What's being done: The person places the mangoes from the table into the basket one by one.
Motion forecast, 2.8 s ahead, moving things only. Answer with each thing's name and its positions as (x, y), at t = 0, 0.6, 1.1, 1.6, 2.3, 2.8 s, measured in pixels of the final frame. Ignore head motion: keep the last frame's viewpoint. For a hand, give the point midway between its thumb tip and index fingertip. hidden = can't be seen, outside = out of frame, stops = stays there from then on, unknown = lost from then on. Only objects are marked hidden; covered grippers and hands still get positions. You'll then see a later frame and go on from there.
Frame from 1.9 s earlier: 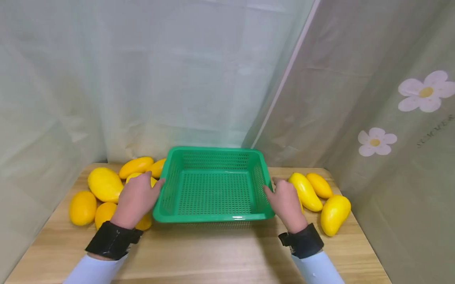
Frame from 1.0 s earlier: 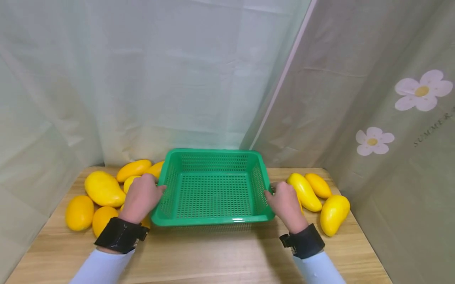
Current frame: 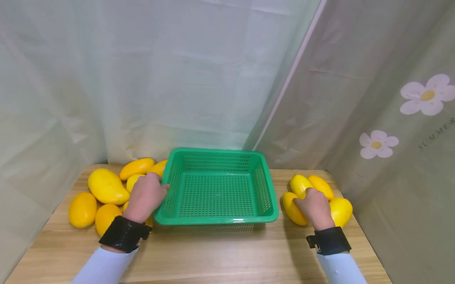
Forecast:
small orange-yellow mango: (294, 209) (292, 208) (291, 206) (289, 204) (274, 164) (246, 167)
right hand: (293, 200) (286, 202) (282, 208) (281, 205) (265, 164) (238, 167)

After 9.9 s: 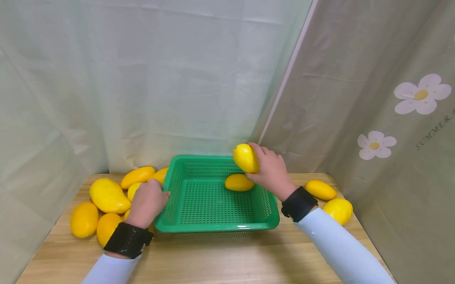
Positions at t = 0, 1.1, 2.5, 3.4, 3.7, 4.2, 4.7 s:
long yellow mango: (250, 162) (235, 187) (232, 197) (232, 199) stops
right hand: (240, 159) (226, 188) (226, 196) (227, 195) (233, 183) (257, 169) (281, 173)

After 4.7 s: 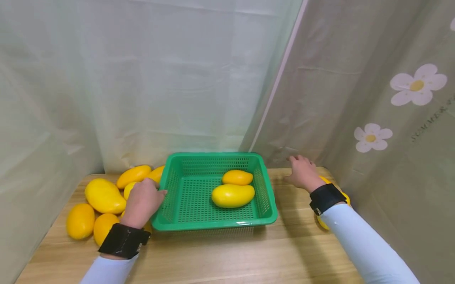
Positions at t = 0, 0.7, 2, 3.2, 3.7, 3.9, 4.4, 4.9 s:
small orange-yellow mango: (323, 181) (314, 182) (312, 184) (289, 176) (279, 169) (276, 165) (260, 164) (246, 181)
right hand: (278, 168) (297, 177) (303, 185) (276, 176) (266, 168) (264, 163) (248, 163) (234, 182)

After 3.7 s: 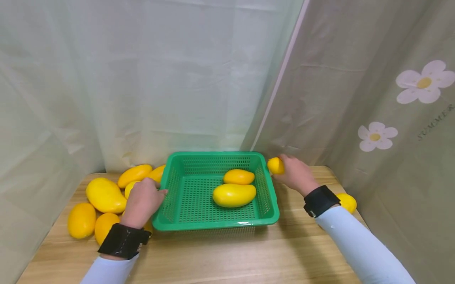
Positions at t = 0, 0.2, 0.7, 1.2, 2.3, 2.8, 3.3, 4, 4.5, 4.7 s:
small orange-yellow mango: (281, 168) (278, 164) (262, 163) (248, 181) (244, 203) (244, 206) (244, 207) stops
right hand: (268, 167) (266, 163) (250, 162) (235, 182) (232, 206) (232, 208) (233, 208) (238, 209) (242, 194) (246, 189)

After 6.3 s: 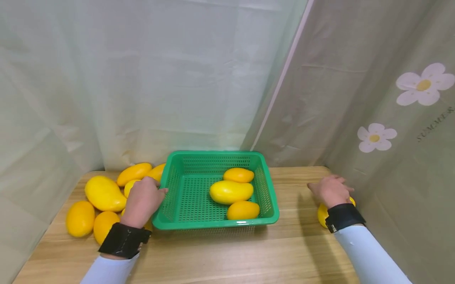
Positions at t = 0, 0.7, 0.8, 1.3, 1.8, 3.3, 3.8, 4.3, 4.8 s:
large plump yellow mango: (334, 210) (334, 210) (334, 210) (334, 208) (328, 203) (288, 164) (251, 155) (218, 168) (199, 185)
right hand: (316, 182) (318, 190) (319, 192) (322, 194) (319, 195) (279, 159) (243, 149) (209, 164) (188, 183)

